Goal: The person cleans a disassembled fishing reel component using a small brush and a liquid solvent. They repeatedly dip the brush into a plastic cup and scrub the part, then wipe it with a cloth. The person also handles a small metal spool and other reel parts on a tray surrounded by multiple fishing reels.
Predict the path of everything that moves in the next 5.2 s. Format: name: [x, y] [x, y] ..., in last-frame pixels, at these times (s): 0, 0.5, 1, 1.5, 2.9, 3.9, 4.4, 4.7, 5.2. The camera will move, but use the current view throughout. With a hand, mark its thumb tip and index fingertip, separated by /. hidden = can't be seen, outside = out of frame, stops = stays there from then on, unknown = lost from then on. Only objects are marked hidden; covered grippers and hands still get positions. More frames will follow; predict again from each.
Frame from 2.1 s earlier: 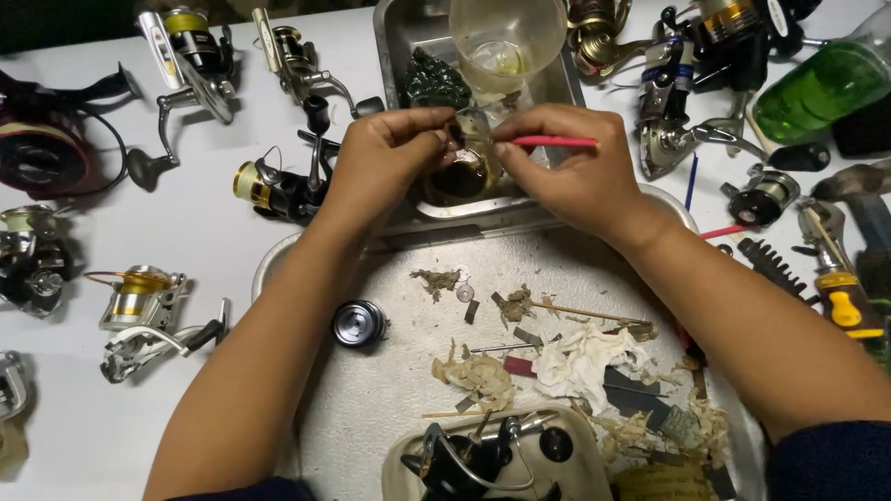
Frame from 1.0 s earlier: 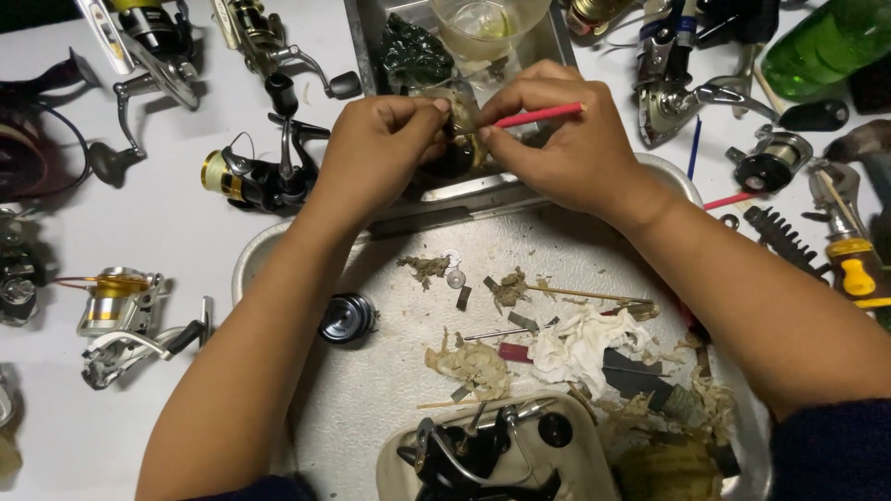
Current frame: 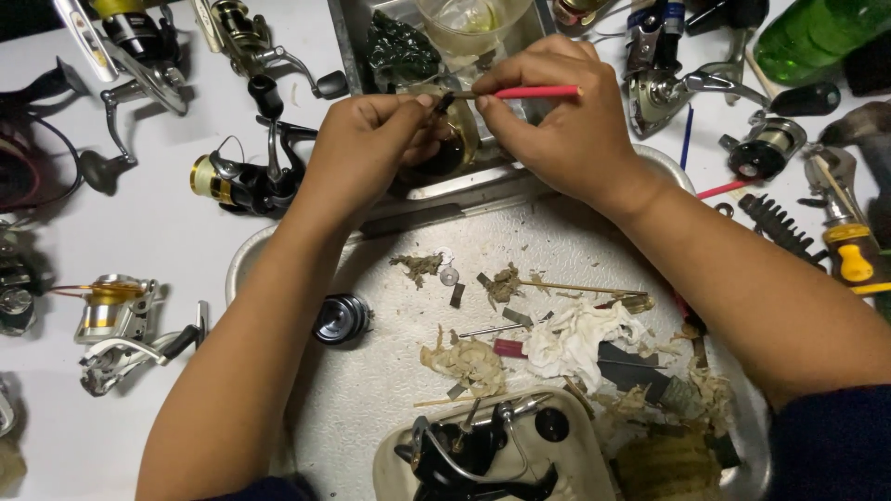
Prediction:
red-handled small paintbrush: [511, 93] [535, 76] [549, 67] [529, 88] [518, 110] [515, 116] [531, 106] [539, 92] [530, 97]
small metal reel part: [436, 110] [439, 109] [450, 89] [439, 98] [441, 110] [445, 114] [445, 111] [443, 102] [443, 97]
left hand: [431, 99]/[418, 146] [445, 124]/[446, 94] [450, 93]/[454, 80] [432, 97]/[447, 70] [438, 104]/[444, 73] [443, 114]/[448, 77] [443, 103]/[452, 76] [438, 96]/[449, 61] [436, 96]/[450, 72]
right hand: [486, 98]/[479, 92] [500, 76]/[498, 73] [518, 65]/[514, 61] [493, 91]/[493, 81] [480, 115]/[478, 111] [488, 122]/[485, 121] [488, 113]/[491, 115] [497, 94]/[498, 88] [489, 96]/[487, 92]

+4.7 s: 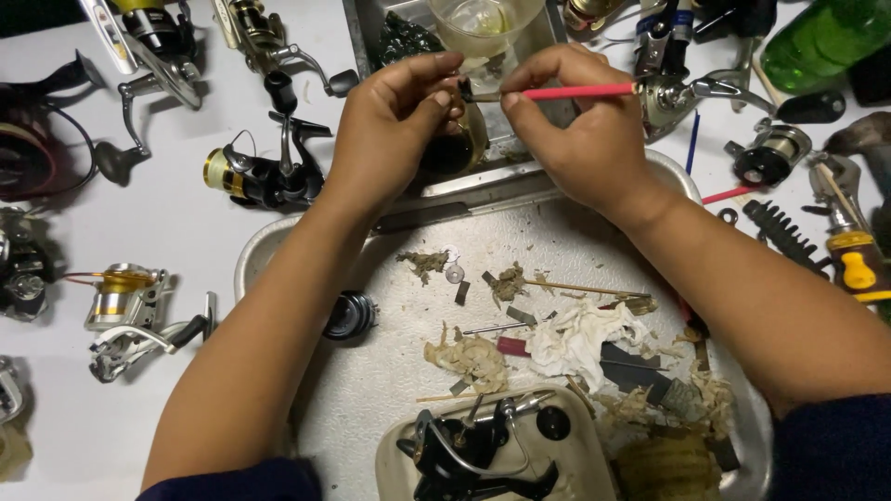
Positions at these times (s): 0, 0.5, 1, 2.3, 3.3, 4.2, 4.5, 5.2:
red-handled small paintbrush: [548, 93] [541, 98] [536, 102] [532, 123] [545, 112] [541, 102] [550, 94] [570, 24]
left hand: [449, 95]/[461, 61] [447, 95]/[461, 72] [451, 100]/[464, 79] [455, 102]/[462, 75] [453, 108]/[460, 77] [454, 107]/[464, 76] [454, 108]/[466, 79] [451, 107]/[460, 75]
right hand: [508, 94]/[509, 89] [500, 95]/[498, 92] [491, 97]/[501, 105] [504, 121]/[488, 125] [499, 108]/[496, 112] [499, 94]/[498, 118] [513, 80]/[507, 105] [540, 33]/[549, 17]

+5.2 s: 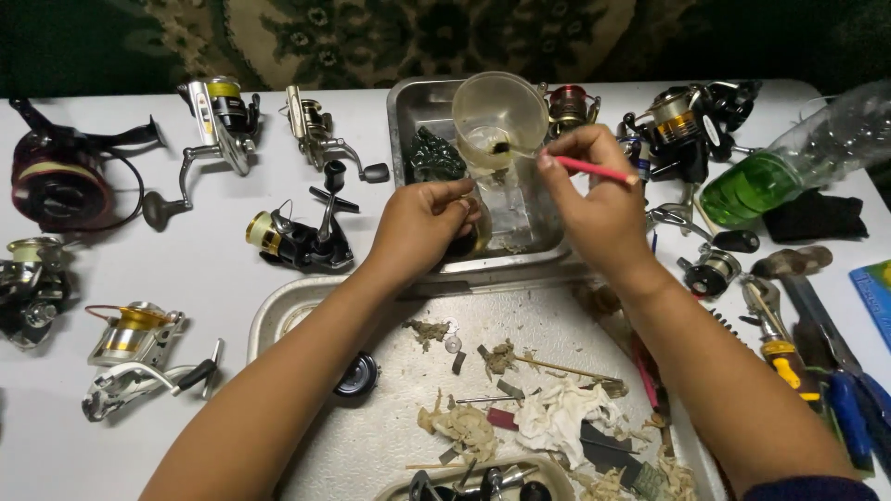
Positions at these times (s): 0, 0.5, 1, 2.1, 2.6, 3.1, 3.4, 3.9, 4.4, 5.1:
red-handled small paintbrush: [564, 161] [517, 107] [514, 103] [532, 204] [535, 201] [525, 210] [520, 219] [533, 217] [531, 216] [536, 204]
right hand: [542, 164]/[549, 154] [511, 109]/[511, 111] [510, 107]/[515, 107] [509, 200]/[504, 201] [511, 199]/[507, 192] [498, 209]/[498, 206] [494, 219]/[499, 220] [504, 214]/[505, 214] [504, 216]/[508, 214] [510, 203]/[516, 194]

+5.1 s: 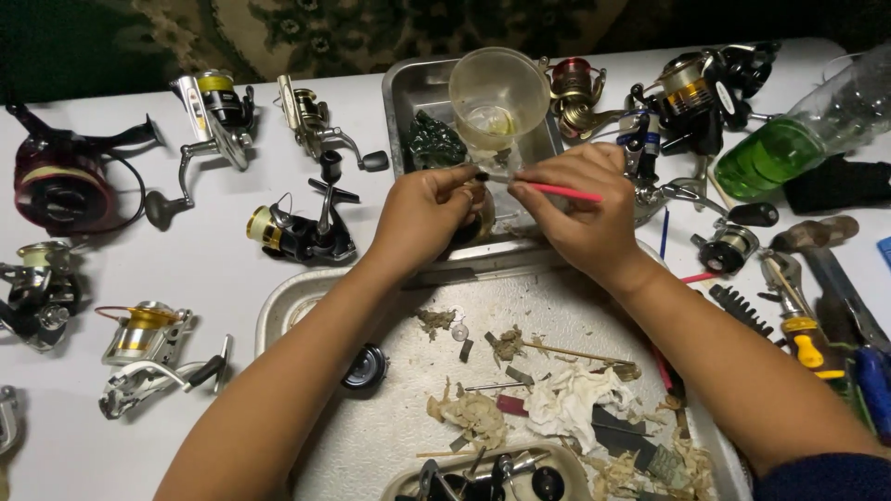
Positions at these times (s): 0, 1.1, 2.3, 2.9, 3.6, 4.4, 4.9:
red-handled small paintbrush: [539, 186] [524, 203] [540, 203] [529, 203] [526, 198] [537, 215] [525, 200]
right hand: [512, 186]/[518, 177] [500, 202]/[507, 204] [506, 203]/[505, 195] [503, 201]/[505, 201] [502, 195]/[507, 193] [504, 208]/[500, 204] [496, 198]/[499, 198]

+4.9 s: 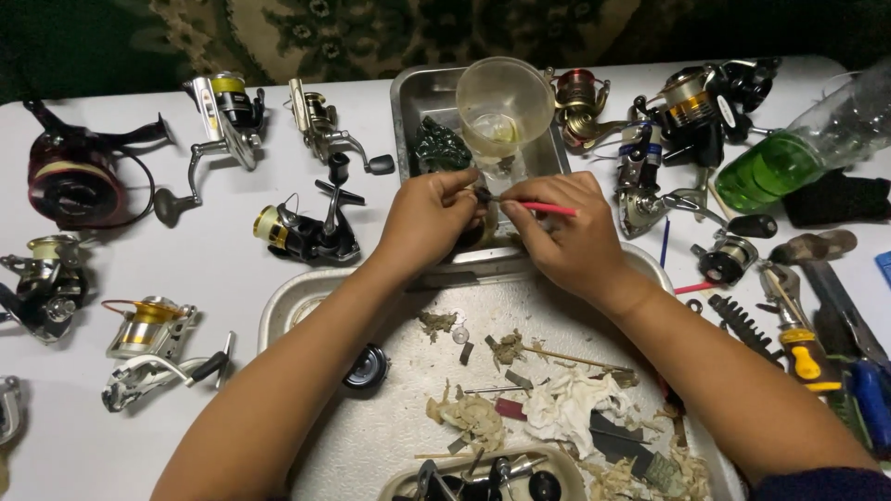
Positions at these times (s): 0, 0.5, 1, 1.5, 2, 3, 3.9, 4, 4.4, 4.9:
red-handled small paintbrush: [529, 205] [533, 212] [543, 198] [577, 143] [516, 93] [537, 188] [531, 205] [534, 194] [538, 191] [571, 178]
right hand: [501, 201]/[504, 202] [502, 210]/[509, 209] [512, 196]/[511, 190] [550, 142]/[547, 140] [510, 96]/[509, 114] [518, 194]/[516, 185] [507, 205]/[509, 205] [508, 195]/[509, 191] [518, 189]/[517, 183] [560, 165]/[553, 176]

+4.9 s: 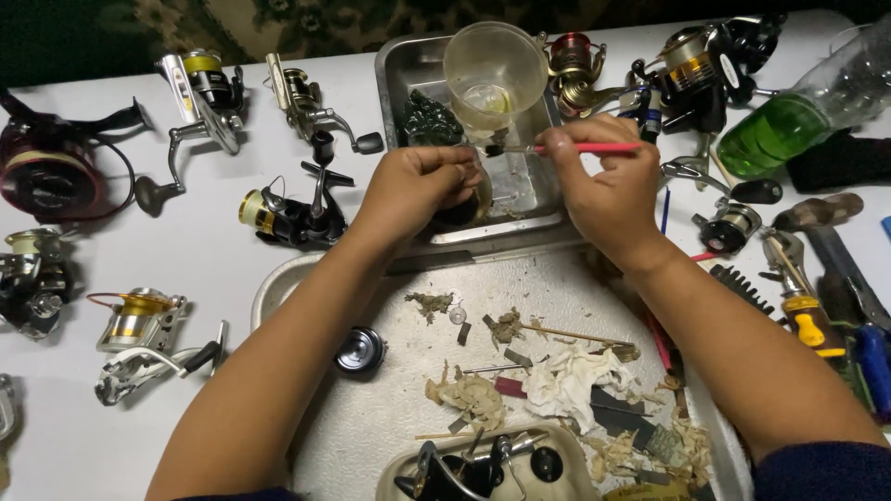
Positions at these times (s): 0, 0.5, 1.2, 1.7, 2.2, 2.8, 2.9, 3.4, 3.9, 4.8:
red-handled small paintbrush: [564, 147] [561, 159] [551, 173] [604, 107] [552, 193] [545, 204] [552, 205] [543, 216] stops
crumpled stained beige tissue: [468, 397] [468, 397] [468, 397] [468, 397] [468, 397] [468, 397] [468, 397] [468, 397] [469, 392] [525, 254]
left hand: [463, 170]/[477, 154] [467, 169]/[482, 156] [477, 182]/[480, 156] [476, 172]/[478, 158] [478, 177]/[479, 159] [484, 181]/[488, 173] [484, 180]/[488, 170] [487, 179]/[493, 170] [483, 172]/[490, 162] [497, 185]/[499, 164]
right hand: [553, 133]/[545, 146] [540, 141]/[539, 160] [525, 163]/[529, 174] [573, 110]/[577, 100] [536, 210]/[537, 188] [552, 205]/[552, 187] [555, 204]/[552, 183] [521, 351]/[510, 341] [480, 390]/[492, 382] [537, 245]/[521, 226]

